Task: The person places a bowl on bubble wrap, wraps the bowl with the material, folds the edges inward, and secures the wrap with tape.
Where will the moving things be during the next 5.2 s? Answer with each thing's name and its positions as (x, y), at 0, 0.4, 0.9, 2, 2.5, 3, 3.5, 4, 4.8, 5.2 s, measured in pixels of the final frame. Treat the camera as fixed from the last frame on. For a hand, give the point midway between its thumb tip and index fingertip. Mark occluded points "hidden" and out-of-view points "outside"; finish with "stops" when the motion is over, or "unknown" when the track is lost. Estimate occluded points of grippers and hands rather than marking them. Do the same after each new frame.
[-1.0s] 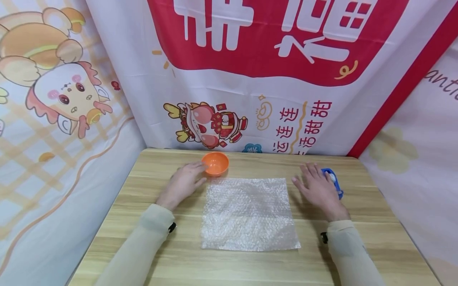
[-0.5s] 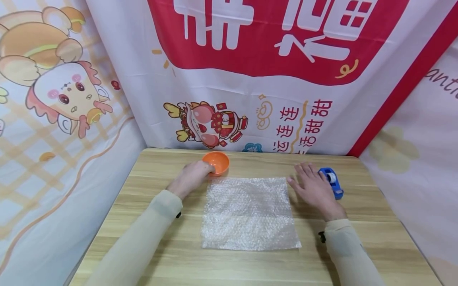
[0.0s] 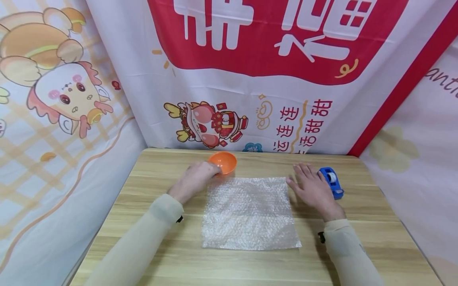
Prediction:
small orange bowl: (223, 164) (236, 174) (252, 188) (265, 209) (265, 209) (265, 209) (253, 198) (249, 194) (243, 187) (243, 187)
clear bubble wrap sheet: (249, 214) (249, 214) (249, 214) (249, 214) (249, 214) (249, 215) (241, 204) (237, 201) (232, 195) (231, 195)
left hand: (217, 176) (227, 187) (241, 203) (249, 222) (245, 208) (232, 215) (221, 207) unknown

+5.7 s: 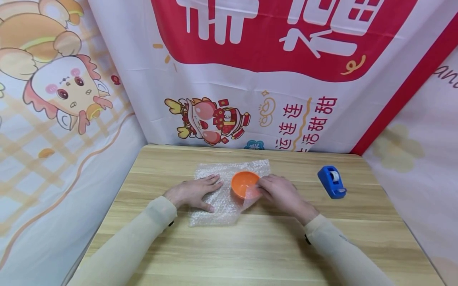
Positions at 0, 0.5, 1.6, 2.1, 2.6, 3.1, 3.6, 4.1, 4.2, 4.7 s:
right hand: (253, 190) (252, 188) (252, 198) (253, 197) (251, 197) (249, 197) (263, 174) (268, 169) stops

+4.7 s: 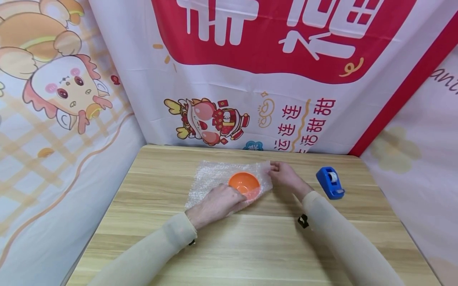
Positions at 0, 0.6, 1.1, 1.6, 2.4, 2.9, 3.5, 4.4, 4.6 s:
left hand: (243, 204) (243, 204) (243, 204) (244, 202) (244, 203) (229, 183) (213, 167) (203, 166) (201, 170)
right hand: (265, 167) (264, 168) (257, 171) (249, 180) (250, 195) stops

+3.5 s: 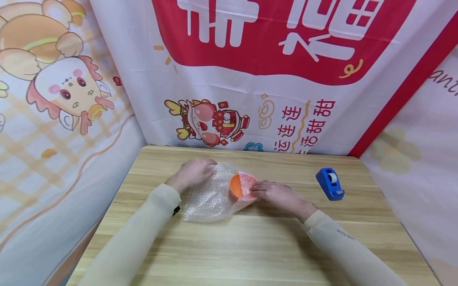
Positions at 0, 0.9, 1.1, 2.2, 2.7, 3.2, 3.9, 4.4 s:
clear bubble wrap sheet: (223, 193) (223, 193) (223, 193) (222, 193) (223, 193) (225, 196) (230, 202) (233, 203)
left hand: (213, 168) (203, 167) (201, 170) (209, 165) (216, 161) (228, 168) (242, 184) (248, 189)

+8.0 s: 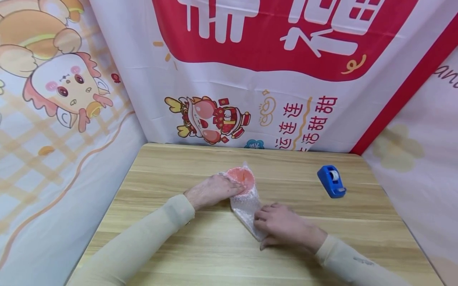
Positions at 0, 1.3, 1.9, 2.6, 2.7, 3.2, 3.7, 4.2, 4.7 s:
small orange bowl: (240, 182) hidden (244, 188) stops
right hand: (253, 235) (257, 199) (249, 184) (246, 183) (246, 182) (248, 184) (251, 186) (253, 184) (258, 178)

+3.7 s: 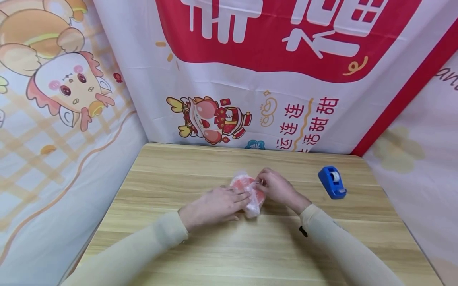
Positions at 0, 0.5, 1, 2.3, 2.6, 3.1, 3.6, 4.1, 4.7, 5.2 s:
blue tape dispenser: (332, 182) (332, 182) (332, 182) (332, 182) (331, 182) (331, 182) (324, 175) (318, 171) (310, 173) (308, 174)
left hand: (242, 207) (241, 199) (239, 197) stops
right hand: (252, 186) (254, 184) (259, 178) (333, 181) (337, 188) (336, 192) (327, 185) (322, 179) (320, 176) (316, 171)

